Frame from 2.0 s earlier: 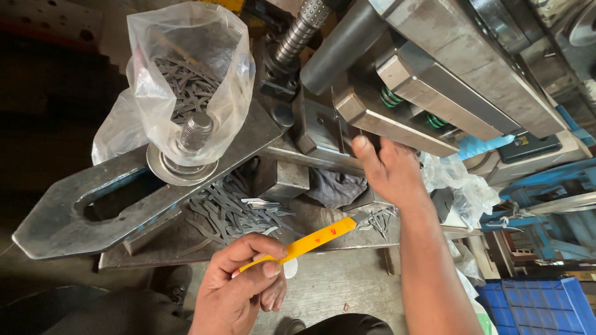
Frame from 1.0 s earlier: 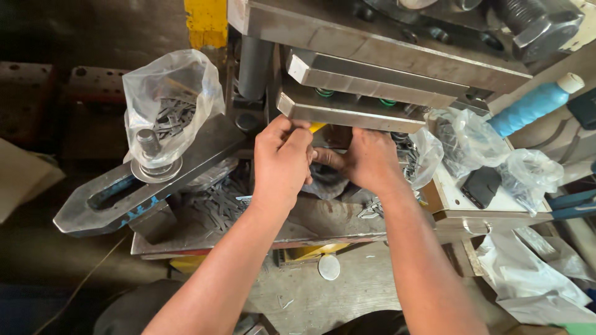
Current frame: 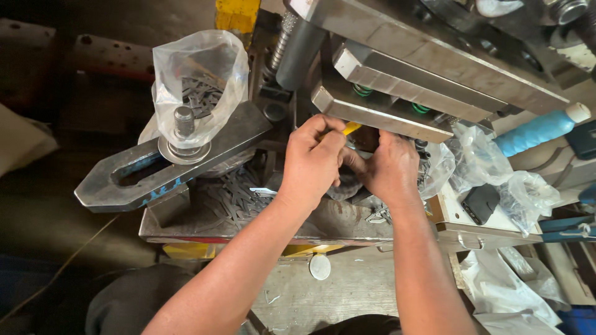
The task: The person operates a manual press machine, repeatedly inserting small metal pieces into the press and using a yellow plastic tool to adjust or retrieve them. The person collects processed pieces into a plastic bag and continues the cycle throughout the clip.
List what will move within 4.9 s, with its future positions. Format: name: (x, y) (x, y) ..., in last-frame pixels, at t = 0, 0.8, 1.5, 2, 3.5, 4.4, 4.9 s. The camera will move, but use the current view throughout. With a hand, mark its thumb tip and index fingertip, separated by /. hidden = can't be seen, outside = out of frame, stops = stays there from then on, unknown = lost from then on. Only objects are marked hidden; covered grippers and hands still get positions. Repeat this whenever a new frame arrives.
yellow utility knife: (346, 131) (303, 191) (293, 203) (289, 201) (288, 203) (289, 203) (292, 206)
left hand: (340, 134)/(346, 133) (285, 210)/(291, 205) (278, 223)/(285, 216) stops
right hand: (341, 153)/(373, 123) (341, 154)/(376, 118) (342, 156)/(382, 114) (340, 153)/(376, 110) (354, 157)/(393, 117) (356, 139)/(384, 114) (357, 159)/(385, 115)

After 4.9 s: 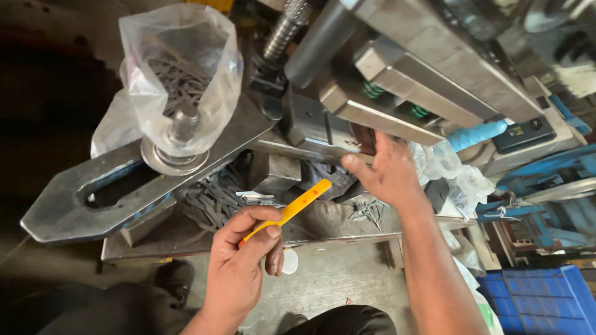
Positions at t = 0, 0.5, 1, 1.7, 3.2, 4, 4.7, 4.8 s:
yellow utility knife: (289, 211) (292, 209) (292, 211) (279, 191) (283, 132) (298, 130) (289, 175) (286, 203)
left hand: (272, 231)/(280, 222) (277, 229)/(285, 223) (276, 230)/(284, 222) (260, 217)/(268, 211) (260, 152)/(265, 140) (281, 137)/(285, 128) (276, 212)/(280, 208) (265, 247)/(270, 245)
right hand: (346, 159)/(373, 115) (350, 140)/(374, 112) (344, 143)/(367, 112) (328, 185)/(358, 136) (304, 157)/(312, 108) (311, 161)/(326, 109) (307, 155)/(325, 108) (304, 156)/(321, 113)

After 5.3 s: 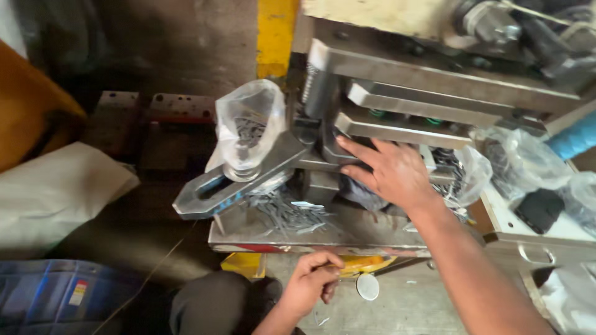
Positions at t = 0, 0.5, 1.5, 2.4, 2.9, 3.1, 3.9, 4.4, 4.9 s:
yellow utility knife: (350, 267) (359, 264) (361, 274) (360, 275) (362, 278) (363, 285) (357, 306) (351, 310) (357, 309)
small flat metal strip: hidden (307, 123) (348, 146) hidden hidden hidden hidden (346, 234) (368, 217)
left hand: (336, 273)/(340, 271) (348, 271)/(351, 270) (350, 283)/(352, 283) (352, 286)/(354, 285) (351, 289)/(354, 288) (354, 294)/(357, 293) (353, 317)/(357, 313) (351, 318)/(353, 317) (353, 317)/(358, 314)
right hand: (346, 172)/(344, 140) (303, 125)/(306, 114) (354, 166)/(348, 155) (343, 167)/(368, 120) (346, 175)/(363, 124) (343, 177)/(362, 125) (368, 224)/(368, 215) (348, 237)/(352, 231) (371, 227)/(370, 211)

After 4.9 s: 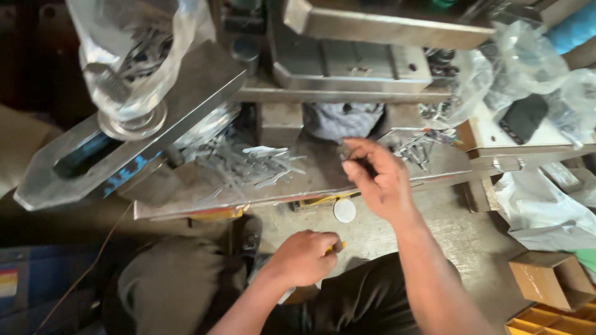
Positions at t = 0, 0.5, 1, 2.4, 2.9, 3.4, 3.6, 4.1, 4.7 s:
yellow utility knife: (335, 248) (333, 247) (341, 246) hidden hidden hidden hidden (351, 242) (324, 241)
small flat metal strip: (343, 152) (347, 149) (368, 67) hidden hidden hidden hidden hidden (383, 64)
left hand: (332, 257)/(336, 252) (333, 257)/(335, 252) (333, 257)/(337, 251) (332, 259)/(335, 252) (332, 258)/(336, 252) (332, 259)/(332, 253) (335, 262)/(334, 255) (340, 263)/(342, 257) (315, 256)/(319, 248)
right hand: (347, 163)/(345, 143) (353, 168)/(350, 156) (364, 117)/(371, 75) (316, 69)/(340, 31) (319, 77)/(339, 30) (325, 87)/(350, 8) (319, 94)/(349, 16) (312, 107)/(330, 18) (336, 212)/(351, 179)

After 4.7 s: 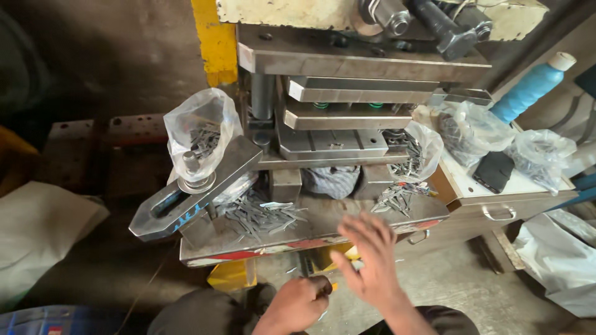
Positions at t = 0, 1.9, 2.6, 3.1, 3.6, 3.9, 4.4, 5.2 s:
yellow utility knife: (331, 288) hidden (105, 165) (105, 165) (102, 165) (101, 160) (225, 220) (337, 149)
left hand: (324, 301)/(327, 295) (125, 168)/(123, 157) (114, 188)/(117, 180) (117, 185)/(117, 178) (115, 179)/(113, 176) (115, 178)/(112, 174) (235, 261)/(225, 250) (329, 163)/(331, 159)
right hand: (333, 249)/(341, 220) (415, 322)/(406, 317) (396, 295)/(385, 285) (383, 301)/(372, 291) (376, 312)/(366, 297) (372, 312)/(364, 297) (367, 314)/(358, 298) (364, 322)/(359, 303)

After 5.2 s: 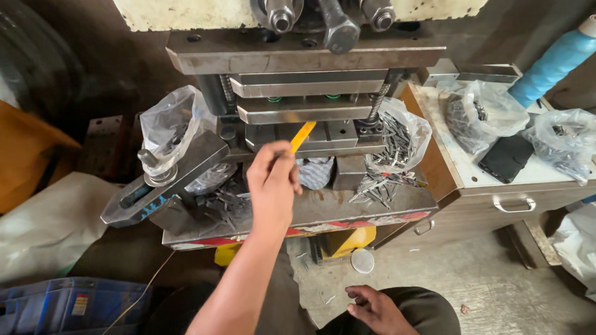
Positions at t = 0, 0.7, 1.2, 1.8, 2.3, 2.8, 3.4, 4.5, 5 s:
yellow utility knife: (298, 141) (303, 163) (283, 205) (281, 206) (278, 206) (276, 205) (275, 198) (302, 136) (287, 203)
small flat metal strip: (327, 131) hidden hidden (342, 134) (346, 134) hidden hidden hidden hidden
left hand: (290, 156)/(293, 151) (285, 191)/(290, 185) (269, 235)/(273, 231) (265, 237)/(269, 231) (264, 233)/(267, 227) (262, 234)/(265, 226) (259, 220)/(264, 215) (287, 147)/(291, 142) (266, 223)/(269, 220)
right hand: (350, 309)/(348, 290) (371, 261)/(376, 245) (306, 163)/(321, 120) (347, 152)/(341, 138) (342, 160)/(353, 133) (408, 147)/(411, 142) (389, 190)/(389, 183) (385, 191)/(388, 184) (326, 176)/(338, 137)

